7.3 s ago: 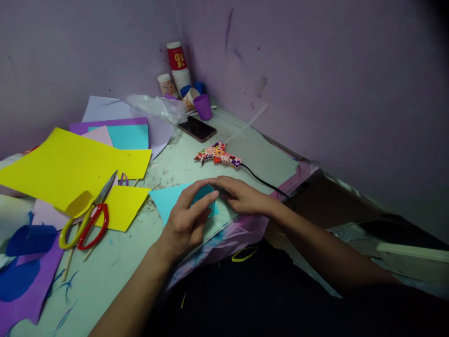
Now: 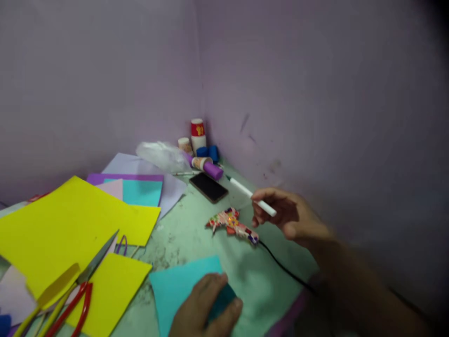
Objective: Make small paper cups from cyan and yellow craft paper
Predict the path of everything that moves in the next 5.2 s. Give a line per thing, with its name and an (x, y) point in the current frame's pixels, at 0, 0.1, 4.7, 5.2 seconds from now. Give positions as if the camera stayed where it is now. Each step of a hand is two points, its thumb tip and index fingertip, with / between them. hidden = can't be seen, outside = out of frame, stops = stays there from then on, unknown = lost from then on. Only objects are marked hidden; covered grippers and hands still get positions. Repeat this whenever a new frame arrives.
cyan paper cup shell: hidden (220, 299) hidden (206, 297)
white marker with green tip: (251, 196) (259, 200) hidden hidden
right hand: (278, 235)/(255, 201) (275, 235)/(265, 208) unknown

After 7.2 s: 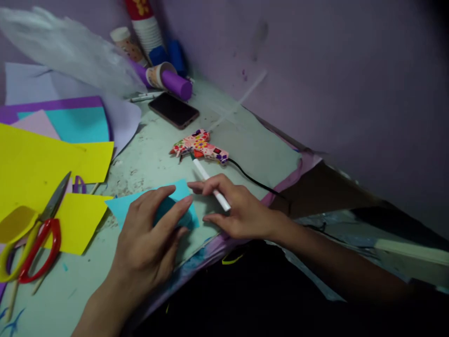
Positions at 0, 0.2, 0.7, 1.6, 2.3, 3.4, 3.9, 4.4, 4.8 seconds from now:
small cyan paper sheet: (147, 201) (154, 199) (159, 199) (131, 211) (141, 207) (149, 208) stops
white marker with green tip: (210, 183) (208, 184) (189, 190) (205, 190) (211, 190) hidden hidden (243, 128) (226, 131)
left hand: (179, 224)/(193, 199) (179, 220)/(194, 195) (179, 233)/(172, 191) (177, 231)/(183, 198) (175, 224)/(185, 196) unknown
right hand: (205, 220)/(205, 199) (207, 217)/(201, 197) (186, 230)/(176, 199) (210, 218)/(196, 202) (203, 205)/(198, 199) unknown

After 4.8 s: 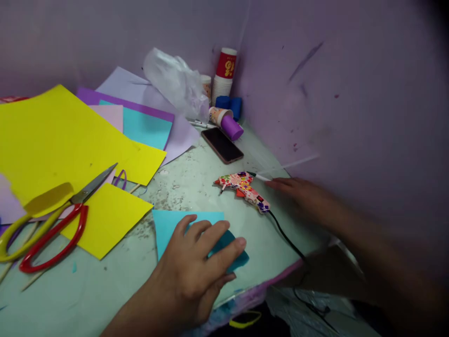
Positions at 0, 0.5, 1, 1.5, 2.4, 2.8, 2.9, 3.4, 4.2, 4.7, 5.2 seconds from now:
cyan paper cup shell: (230, 249) (228, 251) (232, 251) (212, 258) (245, 236) (252, 217) (247, 221) (227, 240) (231, 233) (243, 243) (261, 250)
small cyan paper sheet: (179, 227) (179, 227) (179, 227) (179, 227) (196, 240) (199, 233) (203, 228) (200, 223) (244, 230) stops
white marker with green tip: (270, 181) (271, 186) (289, 204) stops
left hand: (227, 266)/(244, 243) (231, 275)/(248, 248) (234, 276)/(248, 241) (221, 274)/(207, 218) (199, 271)/(196, 229) (202, 260)/(194, 224) (207, 256)/(196, 222) (203, 263)/(202, 228) (254, 270)/(266, 224) (259, 256)/(255, 214) (256, 258)/(265, 217)
right hand: (295, 200)/(266, 185) (278, 192)/(277, 190) (276, 246)/(274, 202) (208, 297)/(205, 227) (240, 263)/(236, 227) (236, 239)/(235, 205) (229, 245)/(231, 207) (213, 257)/(214, 234) unknown

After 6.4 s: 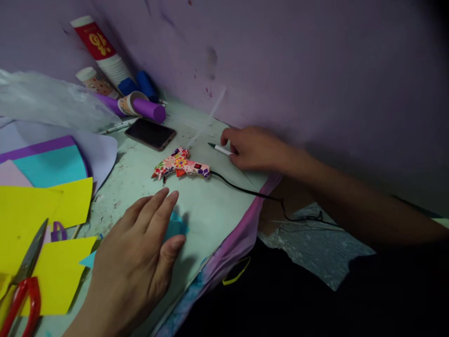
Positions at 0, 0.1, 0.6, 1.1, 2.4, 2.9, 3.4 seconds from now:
white marker with green tip: (228, 153) (231, 151) (219, 179) (199, 200) (196, 193) (194, 189) (187, 192)
right hand: (233, 156)/(220, 149) (234, 153)/(218, 144) (201, 194)/(191, 192) (184, 217)/(188, 226) (181, 206)/(185, 217) (179, 200)/(183, 212) (174, 201)/(186, 213)

